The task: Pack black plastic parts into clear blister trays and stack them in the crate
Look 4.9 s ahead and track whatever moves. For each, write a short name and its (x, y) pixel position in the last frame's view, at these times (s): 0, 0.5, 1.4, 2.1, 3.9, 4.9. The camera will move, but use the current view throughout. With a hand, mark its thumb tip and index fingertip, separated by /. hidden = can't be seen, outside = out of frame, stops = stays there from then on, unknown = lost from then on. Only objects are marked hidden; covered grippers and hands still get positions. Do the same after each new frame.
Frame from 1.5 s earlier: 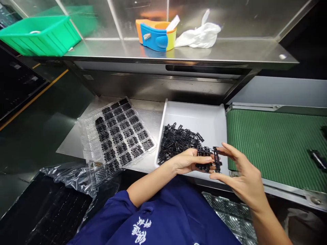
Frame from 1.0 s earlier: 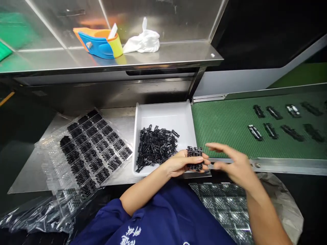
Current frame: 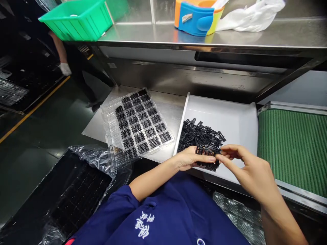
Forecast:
first stack of black plastic parts: (206, 157) (222, 157) (239, 161) (215, 155) (202, 147) (226, 149)
left hand: (217, 161)/(218, 156) (234, 162)/(235, 159) (242, 157)/(249, 161) (228, 161)/(226, 158) (215, 147)/(215, 142) (239, 151)/(237, 146)
right hand: (217, 157)/(219, 148) (227, 172)/(231, 145) (231, 168)/(234, 149) (206, 165)/(216, 139) (250, 143)/(246, 130) (230, 163)/(236, 135)

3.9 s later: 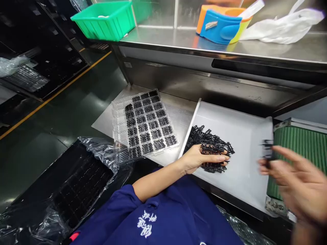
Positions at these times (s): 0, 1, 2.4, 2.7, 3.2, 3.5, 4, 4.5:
first stack of black plastic parts: (213, 157) (240, 162) (126, 119) (130, 99) (125, 103) (126, 104) (125, 105) (126, 102)
left hand: (228, 160)/(226, 153) (253, 168)/(250, 161) (128, 116)/(127, 117) (130, 109)/(128, 107) (135, 111)/(133, 110) (134, 110)/(132, 109) (135, 111)/(132, 109) (129, 111)/(129, 110)
right hand: (266, 160)/(262, 146) (241, 178)/(251, 150) (129, 116)/(131, 121) (129, 96)/(132, 98) (125, 105)/(127, 102) (126, 106)/(127, 103) (125, 110)/(126, 105) (134, 105)/(134, 107)

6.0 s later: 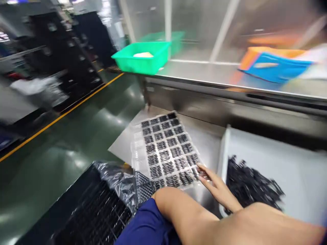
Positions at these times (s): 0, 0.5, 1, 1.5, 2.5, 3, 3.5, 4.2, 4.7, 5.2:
second stack of black plastic parts: hidden hidden hidden outside outside outside outside (249, 230) (274, 226) outside
right hand: (198, 176)/(194, 167) outside outside outside outside/(284, 233) outside outside (245, 186)/(241, 186) (288, 240)/(287, 242) outside/(320, 235)

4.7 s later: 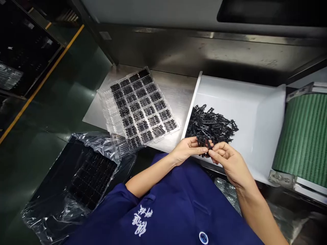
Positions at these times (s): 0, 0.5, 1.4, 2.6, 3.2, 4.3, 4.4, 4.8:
second stack of black plastic parts: (204, 146) (225, 156) (194, 149) (225, 160) (224, 159) (191, 136) (188, 133) (215, 149)
left hand: (211, 150)/(210, 142) (234, 158)/(230, 154) (200, 152)/(204, 152) (231, 159)/(235, 162) (235, 163)/(232, 160) (198, 135)/(199, 134) (197, 132)/(197, 131) (222, 145)/(226, 149)
right hand: (209, 151)/(213, 154) (223, 168)/(230, 142) (197, 156)/(195, 137) (243, 162)/(234, 156) (230, 176)/(242, 151) (210, 119)/(212, 122) (215, 121)/(215, 122) (236, 148)/(234, 146)

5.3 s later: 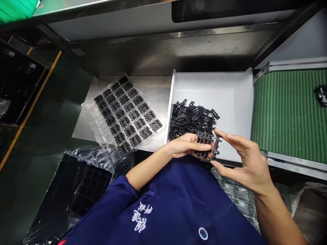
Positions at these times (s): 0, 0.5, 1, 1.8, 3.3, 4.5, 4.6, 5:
second stack of black plastic parts: (204, 146) (207, 144) (210, 129) (199, 143) (232, 146) (218, 145) (219, 143) (198, 138)
left hand: (213, 148)/(215, 147) (221, 145)/(224, 143) (225, 129)/(225, 127) (210, 145)/(214, 139) (253, 157)/(250, 149) (235, 151)/(233, 142) (235, 150)/(232, 139) (213, 148)/(209, 134)
right hand: (211, 161)/(225, 136) (220, 150)/(225, 126) unknown

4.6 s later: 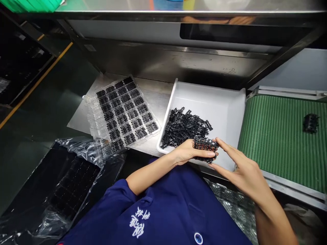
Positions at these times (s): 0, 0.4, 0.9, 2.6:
second stack of black plastic parts: (205, 150) (188, 143) (122, 150) hidden
left hand: (218, 157)/(218, 148) (199, 153)/(198, 141) (124, 157)/(129, 144) (101, 126)/(97, 121)
right hand: (212, 163)/(217, 138) (202, 144)/(199, 135) (126, 151)/(124, 149) (182, 117)/(187, 111)

